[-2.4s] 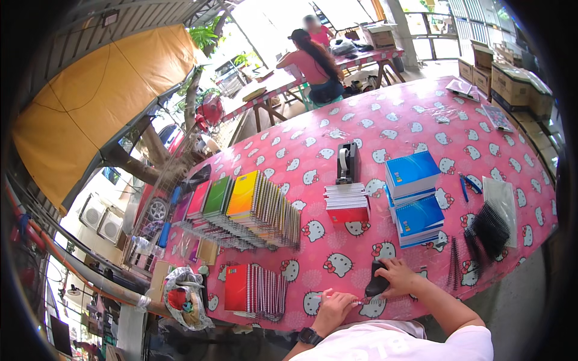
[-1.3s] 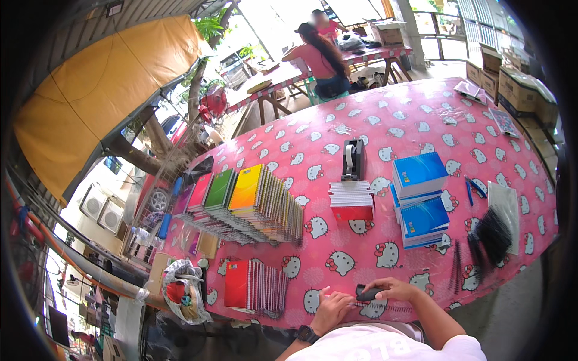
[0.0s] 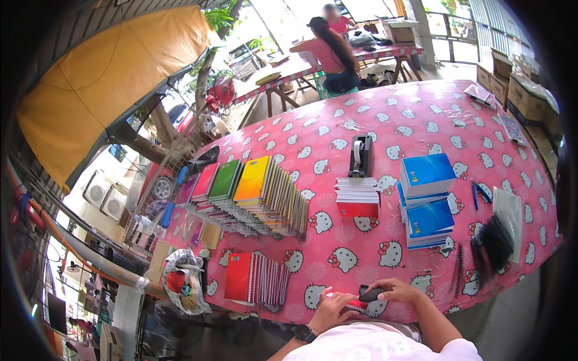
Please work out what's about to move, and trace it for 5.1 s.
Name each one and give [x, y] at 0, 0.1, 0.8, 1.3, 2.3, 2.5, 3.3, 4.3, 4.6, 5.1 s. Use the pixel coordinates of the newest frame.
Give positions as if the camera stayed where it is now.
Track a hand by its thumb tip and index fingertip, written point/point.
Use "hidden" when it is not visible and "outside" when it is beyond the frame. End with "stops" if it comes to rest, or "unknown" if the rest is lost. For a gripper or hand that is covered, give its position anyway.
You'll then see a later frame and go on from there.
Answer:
black curved rubber piece: [370, 293] [371, 293] [368, 294] [368, 295] [362, 294] [365, 292] [366, 292] [356, 291] [352, 289] [343, 286]
black spiral coil: [381, 311] [381, 311] [380, 308] [380, 306] [376, 308] [377, 306] [376, 305] [366, 307] [345, 308] [349, 302]
left hand: [355, 310]/[355, 301] [354, 309]/[354, 302] [355, 306]/[355, 297] [354, 305]/[355, 297] [352, 307]/[350, 301] [354, 306]/[353, 297] [355, 305]/[354, 297] [336, 303]/[340, 289] [325, 302]/[323, 291] [325, 297]/[325, 288]
right hand: [377, 300]/[367, 292] [377, 299]/[368, 292] [375, 300]/[365, 293] [375, 302]/[365, 294] [369, 300]/[360, 293] [373, 298]/[361, 292] [375, 298]/[364, 293] [358, 304]/[357, 292] [352, 299]/[352, 290] [344, 293]/[343, 284]

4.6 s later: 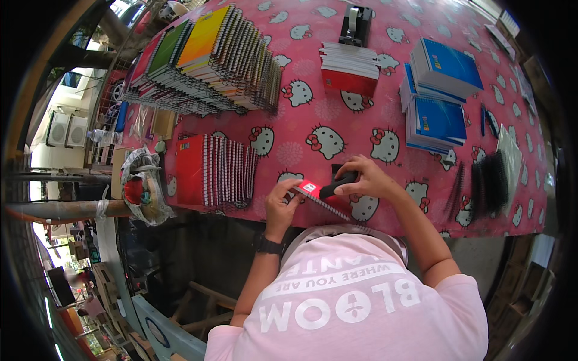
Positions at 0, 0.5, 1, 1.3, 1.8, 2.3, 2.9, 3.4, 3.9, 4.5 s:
black curved rubber piece: [338, 182] [326, 177] [328, 167] stops
red notebook: [319, 196] [323, 194] [314, 188] [301, 198] [213, 208] [188, 165] [183, 166] [189, 166] [192, 171] [192, 171]
red notebook: [349, 82] [349, 82] [349, 82] [349, 82] [349, 82] [349, 82] [349, 82] [349, 82] [349, 82] [326, 107]
black spiral coil: [329, 207] [335, 200] [315, 186] [304, 193] [226, 181] [184, 165] hidden hidden hidden hidden
left hand: [303, 196]/[301, 182] [303, 189]/[303, 178] [309, 190]/[307, 183] [309, 196]/[305, 186] [203, 193]/[193, 179] [185, 182]/[181, 172] [166, 173]/[167, 157] [171, 179]/[173, 163] [152, 195]/[143, 184] [288, 192]/[281, 178]
right hand: [339, 197]/[337, 183] [329, 188]/[327, 175] [316, 194]/[315, 178] [307, 199]/[311, 186] [241, 181]/[233, 153] [209, 137]/[210, 120] [186, 136]/[194, 129] [196, 129]/[201, 124] [370, 110]/[368, 103] [344, 108]/[345, 103]

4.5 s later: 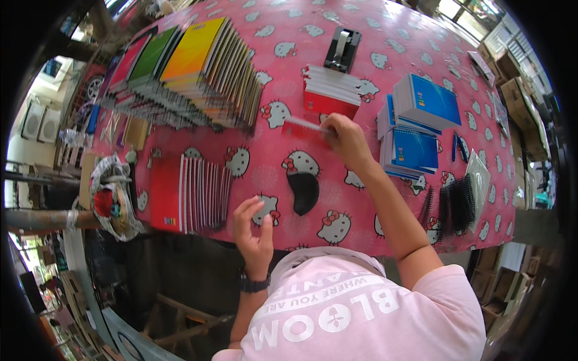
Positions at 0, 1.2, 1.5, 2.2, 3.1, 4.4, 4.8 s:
red notebook: [307, 131] [303, 173] [304, 176] [306, 175] [306, 175] [272, 176] [275, 172]
left hand: [268, 217]/[262, 204] [263, 202]/[269, 199] [264, 202]/[269, 199] [267, 202]/[272, 200] [267, 203]/[271, 200] [263, 180]/[269, 172] [269, 180]/[275, 168]
right hand: [325, 133]/[327, 129] [319, 183]/[318, 175] [319, 184]/[318, 176] [320, 184]/[320, 177] [320, 186]/[319, 179] [402, 200]/[407, 198] [422, 195]/[430, 195]

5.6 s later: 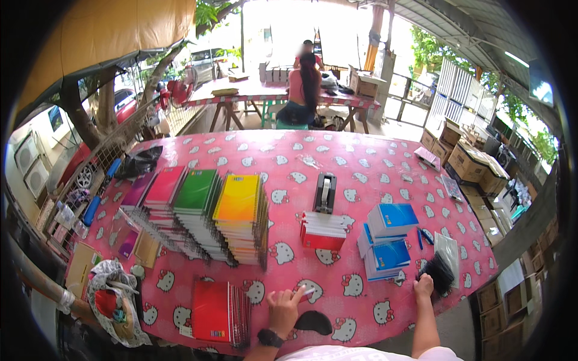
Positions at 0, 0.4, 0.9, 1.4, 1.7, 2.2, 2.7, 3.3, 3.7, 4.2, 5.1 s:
black curved rubber piece: [313, 322] [313, 322] [313, 322] [313, 322] [313, 322] [313, 322] [313, 322] [313, 322] [336, 298] [342, 296] [329, 304]
red notebook: [294, 296] [290, 295] [289, 300] [291, 303] [293, 300] [293, 305] [293, 309] [291, 307] [292, 302] [292, 301] [293, 316]
black spiral coil: [419, 278] [421, 278] [424, 276] [335, 301] [336, 302] [337, 307] [336, 312] [335, 315] [333, 317] [334, 313] [343, 306]
left hand: [296, 300]/[302, 292] [302, 295]/[302, 290] [305, 298]/[301, 295] [311, 305]/[309, 302] [310, 305]/[309, 301] [310, 309]/[309, 304] [317, 314]/[314, 309] [314, 314]/[312, 309] [310, 320]/[310, 309] [306, 312]/[307, 303] [308, 321]/[310, 315]
right hand: [416, 281]/[421, 279] [418, 280]/[421, 279] [427, 259]/[423, 250] [317, 299]/[317, 296] [319, 301]/[318, 298] [320, 310]/[315, 296] [319, 305]/[314, 299] [315, 315]/[312, 304] [342, 294]/[346, 284] [349, 298]/[352, 290] [338, 321]/[334, 299]

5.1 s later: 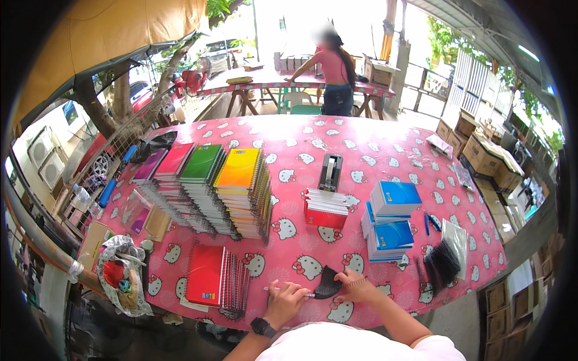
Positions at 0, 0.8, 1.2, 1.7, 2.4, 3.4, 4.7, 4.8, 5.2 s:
black curved rubber piece: [329, 283] [318, 294] [317, 292] [310, 291] [305, 288] [313, 261] stops
red notebook: [291, 292] [289, 292] [288, 294] [290, 292] [289, 291] [295, 287] [201, 276] [205, 274] [205, 275]
black spiral coil: [343, 286] [329, 301] [326, 301] [318, 297] [302, 294] [293, 277] [218, 280] stops
left hand: [305, 298]/[308, 293] [298, 299]/[294, 293] [297, 299]/[296, 294] [299, 298]/[297, 284] [279, 292]/[276, 280] [292, 280]/[283, 271] [182, 286]/[183, 273] [183, 287]/[188, 274] [173, 286]/[180, 271]
right hand: [338, 303]/[336, 279] [320, 295]/[317, 289] [319, 296]/[312, 290] [315, 291]/[309, 289] [307, 290]/[302, 286] [297, 281]/[297, 272] [216, 246]/[213, 240] [216, 244]/[212, 241] [223, 245]/[219, 243]

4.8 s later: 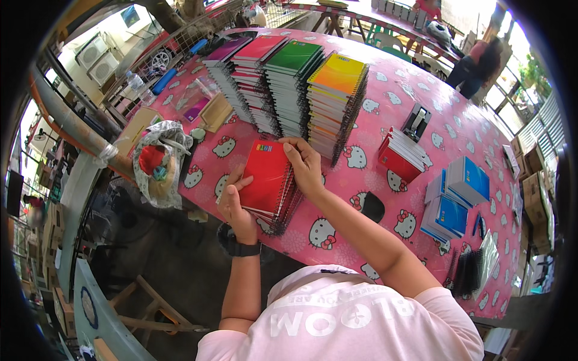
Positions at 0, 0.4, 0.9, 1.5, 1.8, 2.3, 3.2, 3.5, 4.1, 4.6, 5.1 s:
red notebook: [397, 163] [397, 163] [397, 163] [362, 230] [350, 242] [353, 226] [348, 232] [351, 222] stops
black spiral coil: hidden hidden hidden hidden [456, 267] [456, 267] [451, 258] [460, 258] [398, 235] [389, 239] [390, 240]
left hand: [231, 186]/[240, 172] [219, 181]/[232, 166] [209, 185]/[220, 172] [364, 242]/[373, 216] [343, 239]/[354, 224] [352, 229]/[359, 222] [351, 238]/[359, 231] [353, 226]/[355, 221] [355, 226]/[356, 221] [356, 230]/[356, 224] [356, 231]/[355, 224]
right hand: [284, 147]/[280, 143] [293, 150]/[289, 147] [373, 169]/[376, 160] [370, 221]/[371, 217] [355, 237]/[355, 231] [362, 222]/[362, 220] [448, 260]/[453, 260] [458, 256]/[464, 256] [390, 236]/[389, 221] [378, 234]/[375, 227] [379, 236]/[375, 228]

